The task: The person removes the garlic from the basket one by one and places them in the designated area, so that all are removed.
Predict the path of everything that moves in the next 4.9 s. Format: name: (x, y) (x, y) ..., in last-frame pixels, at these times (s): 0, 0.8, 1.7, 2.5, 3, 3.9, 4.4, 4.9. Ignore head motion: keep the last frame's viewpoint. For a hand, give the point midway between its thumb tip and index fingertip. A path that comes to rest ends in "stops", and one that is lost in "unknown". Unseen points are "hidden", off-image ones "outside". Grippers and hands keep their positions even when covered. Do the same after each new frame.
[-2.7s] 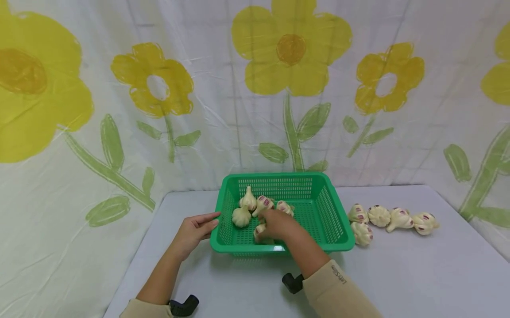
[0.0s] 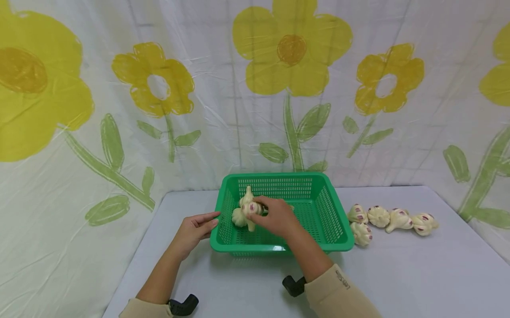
white garlic bulb with purple marks: (253, 211) (290, 200) (358, 197) (390, 219) (388, 230) (383, 235) stops
right hand: (246, 209) (288, 199) (360, 192) (387, 214) (385, 223) (379, 227) stops

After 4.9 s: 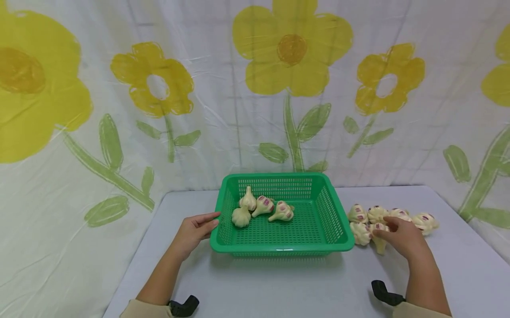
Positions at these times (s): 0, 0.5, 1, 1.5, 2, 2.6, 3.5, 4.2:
right hand: (376, 225) (375, 225) (375, 224) (376, 222) (379, 216) (369, 201) (284, 190) (275, 209)

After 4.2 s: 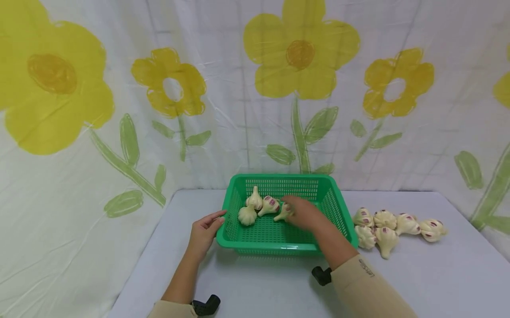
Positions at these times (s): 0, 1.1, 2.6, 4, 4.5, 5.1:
white garlic bulb with purple marks: (286, 212) (284, 221) (283, 223) (284, 229) (284, 217) (312, 201)
right hand: (280, 209) (281, 221) (281, 222) (279, 230) (281, 217) (311, 201)

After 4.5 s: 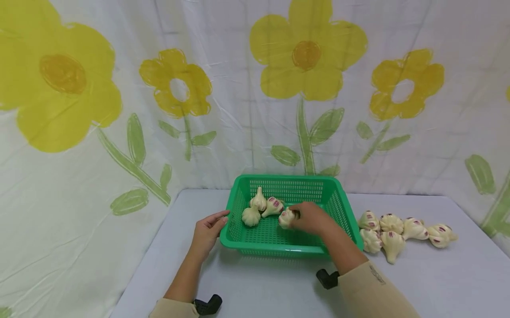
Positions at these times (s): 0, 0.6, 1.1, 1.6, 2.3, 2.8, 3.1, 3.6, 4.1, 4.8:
white garlic bulb with purple marks: (288, 218) (316, 203) (372, 207) (413, 211) (432, 237) (423, 247) (419, 251) stops
right hand: (285, 219) (316, 203) (371, 205) (412, 211) (435, 235) (426, 244) (419, 245) (414, 246) stops

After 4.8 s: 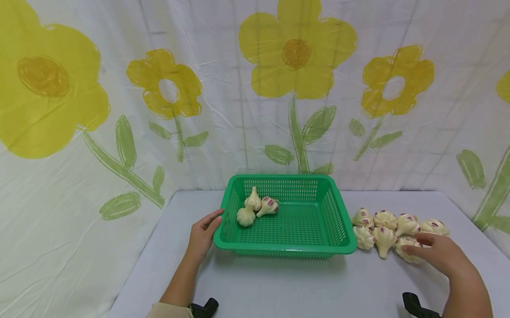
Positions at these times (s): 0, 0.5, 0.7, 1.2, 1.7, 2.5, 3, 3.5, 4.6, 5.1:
white garlic bulb with purple marks: (245, 216) (245, 216) (245, 216) (245, 216) (245, 216) (244, 218) (245, 221) (244, 229) stops
right hand: (408, 241) (409, 225) (393, 215) (319, 197) (242, 195) (232, 204) (235, 217) (238, 230) (237, 228) (239, 226)

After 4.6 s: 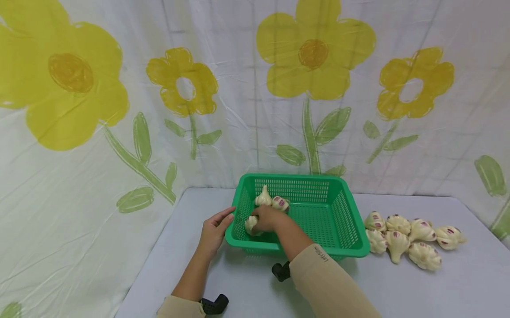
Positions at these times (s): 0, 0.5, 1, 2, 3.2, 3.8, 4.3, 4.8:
white garlic bulb with purple marks: (253, 225) (254, 224) (253, 220) (268, 205) (332, 202) (404, 202) (443, 231) (481, 261)
right hand: (247, 226) (249, 225) (248, 220) (264, 205) (331, 201) (402, 200) unknown

